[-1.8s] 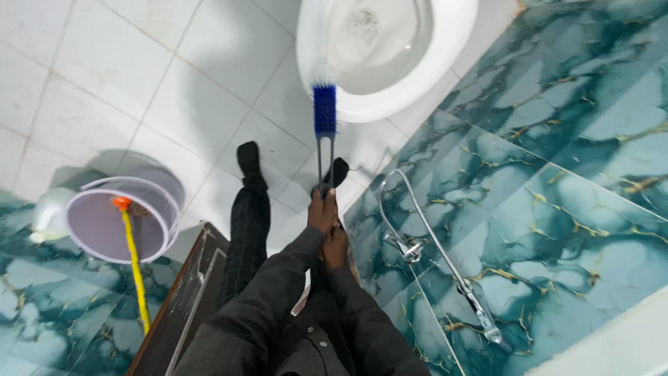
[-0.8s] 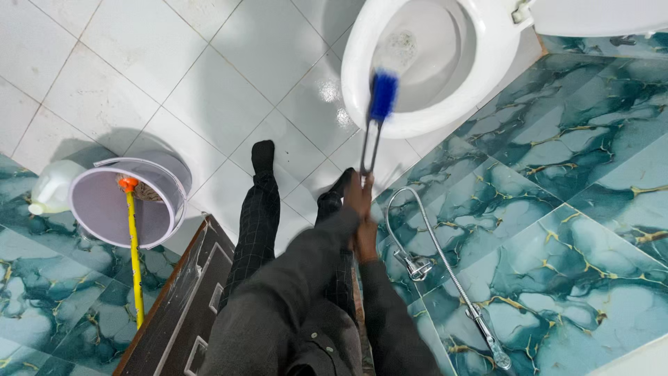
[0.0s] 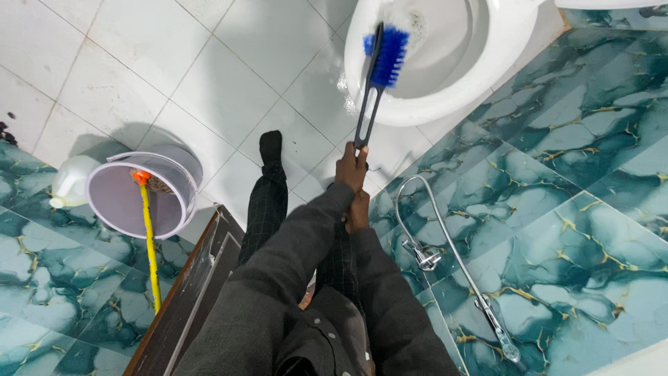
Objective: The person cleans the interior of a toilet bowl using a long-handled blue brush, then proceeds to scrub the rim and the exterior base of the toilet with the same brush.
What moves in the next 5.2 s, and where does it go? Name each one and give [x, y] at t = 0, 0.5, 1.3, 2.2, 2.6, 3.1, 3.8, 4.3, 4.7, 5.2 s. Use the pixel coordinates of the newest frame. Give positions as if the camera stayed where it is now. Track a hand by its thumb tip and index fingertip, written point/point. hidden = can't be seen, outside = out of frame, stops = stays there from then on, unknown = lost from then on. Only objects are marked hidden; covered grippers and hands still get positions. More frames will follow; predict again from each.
blue long-handled toilet brush: [368, 108] [389, 154] [346, 157] [429, 155] [379, 158] [436, 164] [415, 163] [520, 101] [462, 130] [498, 30]
left hand: [366, 154]/[359, 156] [382, 193]/[376, 188] [351, 192]/[347, 188] [419, 187]/[411, 181] [381, 196]/[375, 195] [425, 195]/[417, 189] [422, 205]/[411, 197] [505, 141]/[492, 134] [457, 167]/[446, 158] [492, 68]/[479, 70]
right hand: [353, 191]/[344, 200] [362, 225]/[357, 227] [341, 222]/[337, 230] [398, 216]/[389, 220] [374, 225]/[364, 234] [403, 224]/[395, 230] [404, 231]/[397, 229] [470, 171]/[464, 177] [430, 187]/[421, 186] [463, 107]/[452, 119]

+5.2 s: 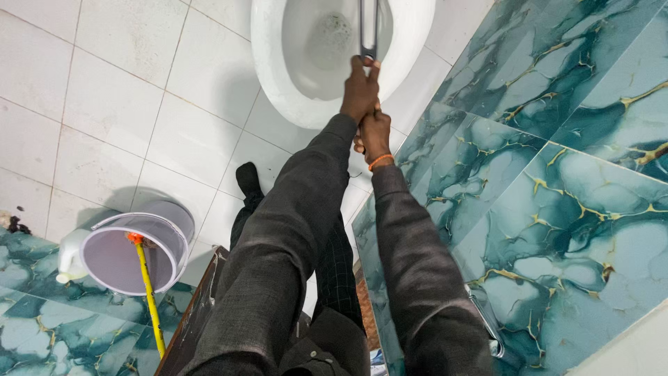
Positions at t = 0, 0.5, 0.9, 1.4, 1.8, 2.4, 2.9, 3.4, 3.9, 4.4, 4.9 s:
blue long-handled toilet brush: [368, 23] [307, 17] [380, 14] outside outside [413, 49] [392, 91] [361, 151] [276, 166] [281, 158] [311, 186]
left hand: [376, 62]/[369, 67] [330, 55]/[325, 62] [379, 64]/[369, 64] [343, 50]/[336, 38] [353, 33]/[346, 40] [401, 98]/[391, 98] [385, 134]/[375, 132] [360, 188]/[353, 183] [287, 207]/[282, 204] [286, 196]/[283, 196] [305, 225]/[299, 220]
right hand: [370, 108]/[362, 122] [337, 108]/[333, 96] [364, 107]/[354, 115] [338, 78]/[331, 94] [351, 88]/[343, 97] [383, 139]/[375, 139] [371, 171]/[359, 173] [344, 218]/[336, 221] [279, 238]/[276, 237] [291, 235]/[283, 244] [286, 251]/[282, 252]

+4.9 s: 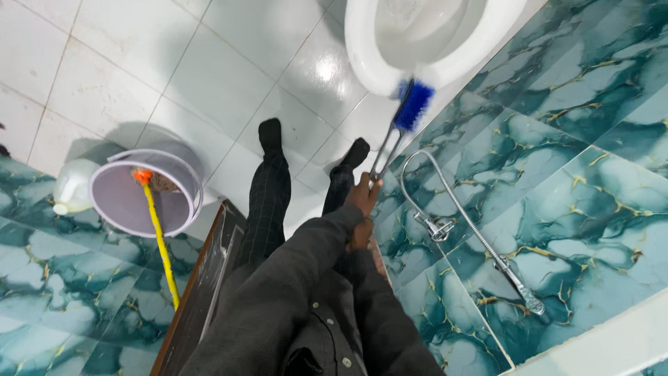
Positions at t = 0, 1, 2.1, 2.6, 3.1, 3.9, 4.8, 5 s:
blue long-handled toilet brush: [389, 146] [394, 164] [402, 158] [330, 152] [338, 151] [348, 140] outside outside
left hand: [380, 183]/[370, 179] [382, 198]/[374, 194] [407, 204]/[400, 190] [354, 190]/[357, 175] [357, 194]/[362, 178] [382, 186]/[378, 180] outside/[664, 21] outside
right hand: [351, 207]/[345, 209] [373, 217]/[357, 227] [406, 253]/[379, 260] [353, 233]/[356, 230] [357, 234]/[359, 227] [379, 231]/[389, 219] outside outside

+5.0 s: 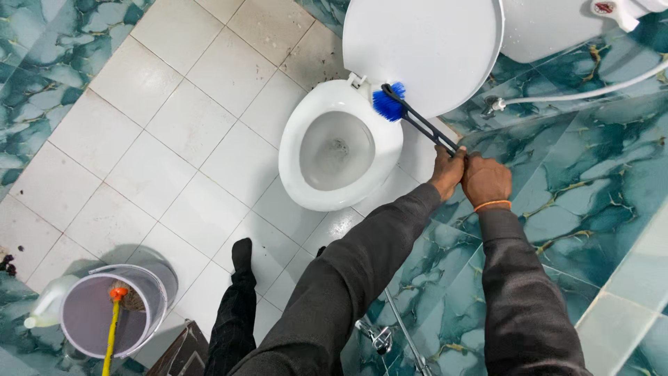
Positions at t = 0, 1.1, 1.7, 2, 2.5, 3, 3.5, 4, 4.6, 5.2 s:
blue long-handled toilet brush: [423, 125] [435, 86] [441, 77] [479, 121] [491, 100] [429, 150] [477, 157] [469, 160] [472, 154] [413, 159]
left hand: [463, 149]/[438, 145] [464, 142]/[430, 117] [475, 129]/[440, 102] [486, 185]/[462, 147] [503, 173]/[475, 134] [453, 192]/[424, 169] [483, 212]/[463, 176] [476, 220]/[454, 185] [471, 214]/[455, 176] [418, 204]/[400, 176]
right hand: [467, 162]/[473, 164] [462, 147]/[460, 151] [469, 146]/[471, 146] [472, 189]/[471, 194] [486, 179]/[488, 181] [450, 201]/[452, 209] [471, 220]/[470, 224] [466, 225]/[466, 235] [459, 224]/[458, 229] [408, 215]/[408, 223]

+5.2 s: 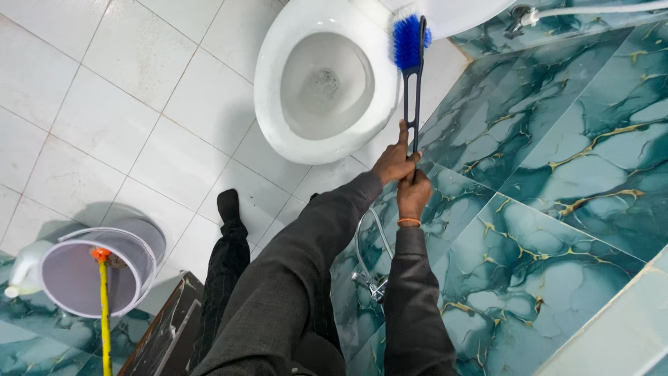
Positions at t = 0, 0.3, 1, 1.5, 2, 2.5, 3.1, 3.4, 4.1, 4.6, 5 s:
blue long-handled toilet brush: [412, 98] [402, 96] [391, 19] [367, 56] [275, 37] outside outside outside outside outside outside
left hand: [419, 156]/[397, 121] [402, 159]/[386, 120] [439, 77]/[404, 51] [398, 113]/[366, 86] [273, 82]/[271, 59] outside outside outside [375, 13]/[375, 12] outside outside
right hand: [408, 169]/[408, 177] [390, 171]/[392, 173] [434, 101]/[442, 113] [396, 133]/[399, 142] [259, 95]/[243, 116] outside outside outside [375, 27]/[384, 35] [482, 25]/[496, 18] outside

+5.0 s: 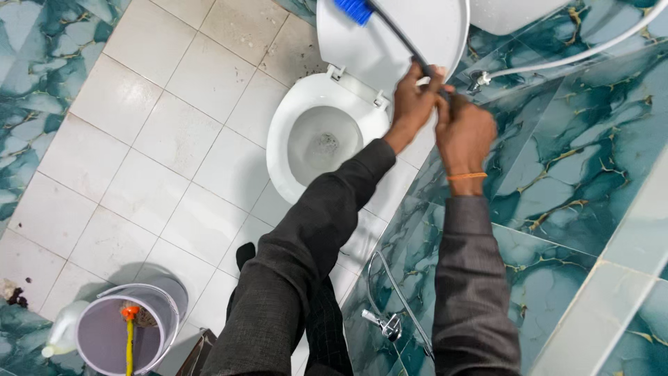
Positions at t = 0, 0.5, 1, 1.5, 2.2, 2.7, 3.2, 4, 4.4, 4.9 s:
blue long-handled toilet brush: [402, 38] [459, 77] [444, 123] [464, 109] [462, 75] [422, 126] [383, 74] [380, 76] [437, 74] [431, 69]
left hand: [444, 78]/[441, 73] [481, 138]/[461, 104] [458, 178]/[438, 149] [480, 173]/[458, 140] [493, 130]/[463, 97] [436, 177]/[414, 149] [412, 103]/[384, 83] [413, 109]/[386, 88] [444, 146]/[425, 109] [448, 129]/[421, 91]
right hand: [437, 103]/[446, 106] [471, 161]/[476, 157] [448, 197]/[444, 206] [470, 193]/[465, 204] [483, 156]/[481, 168] [428, 197]/[427, 206] [411, 123]/[414, 131] [417, 138]/[417, 140] [435, 166]/[431, 176] [438, 153]/[437, 158]

